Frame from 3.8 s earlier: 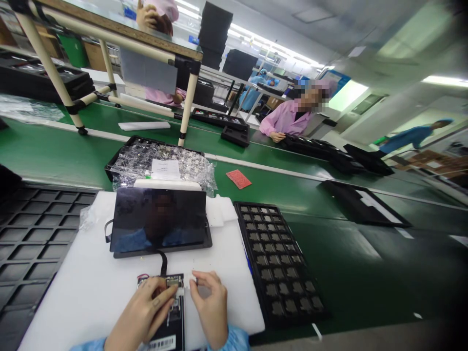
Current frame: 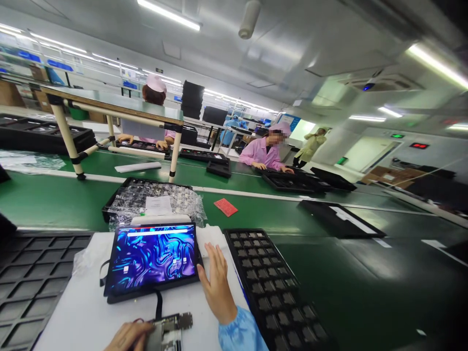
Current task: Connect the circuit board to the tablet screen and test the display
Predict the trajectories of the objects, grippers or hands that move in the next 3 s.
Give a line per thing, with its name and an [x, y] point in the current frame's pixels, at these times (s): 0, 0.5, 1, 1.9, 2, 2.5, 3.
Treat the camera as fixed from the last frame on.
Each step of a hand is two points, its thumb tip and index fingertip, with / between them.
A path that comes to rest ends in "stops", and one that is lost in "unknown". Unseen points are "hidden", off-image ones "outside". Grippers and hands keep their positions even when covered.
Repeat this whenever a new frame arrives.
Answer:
right hand: [200, 263]/[203, 244] [205, 301]/[196, 282] [196, 332]/[185, 318] stops

